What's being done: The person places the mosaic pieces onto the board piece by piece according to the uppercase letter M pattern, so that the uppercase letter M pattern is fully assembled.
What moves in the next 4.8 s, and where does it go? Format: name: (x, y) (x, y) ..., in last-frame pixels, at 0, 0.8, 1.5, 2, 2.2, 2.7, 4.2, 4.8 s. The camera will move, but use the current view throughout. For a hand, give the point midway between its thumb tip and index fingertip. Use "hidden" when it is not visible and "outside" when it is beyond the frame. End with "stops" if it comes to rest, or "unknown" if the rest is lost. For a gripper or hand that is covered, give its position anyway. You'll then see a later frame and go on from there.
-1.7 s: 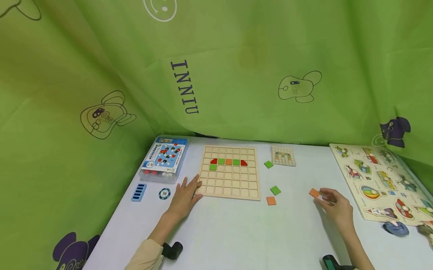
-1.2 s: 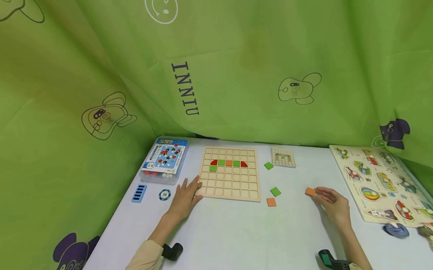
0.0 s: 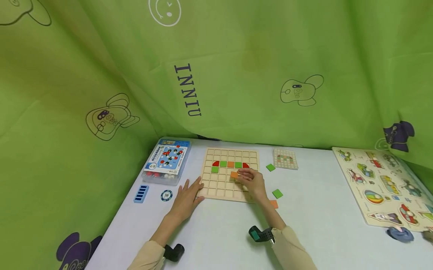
orange square tile: (234, 175) (216, 176) stops
green square tile: (277, 194) (277, 194) (277, 194) (277, 194) (277, 194) (276, 192) (238, 171) (232, 171)
right hand: (238, 176) (218, 175) (238, 179) (280, 190) (279, 192) (278, 192) (239, 172) (233, 170)

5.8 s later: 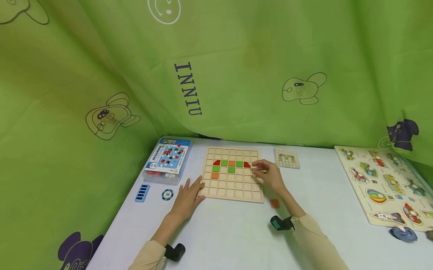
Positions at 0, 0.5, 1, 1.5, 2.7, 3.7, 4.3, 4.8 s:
green square tile: (271, 167) (271, 167) (268, 168) (267, 178) (250, 171) stops
orange square tile: (275, 203) (275, 203) (275, 203) (275, 203) (275, 203) (275, 203) (274, 201) (270, 186)
right hand: (253, 169) (275, 167) (269, 166) (269, 177) (253, 171) (276, 190) (277, 203) (274, 188)

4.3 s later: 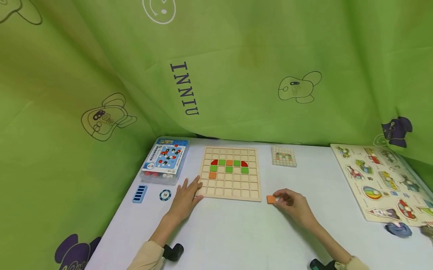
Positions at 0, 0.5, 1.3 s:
orange square tile: (271, 200) (267, 185) (254, 177)
right hand: (275, 201) (271, 186) (257, 177)

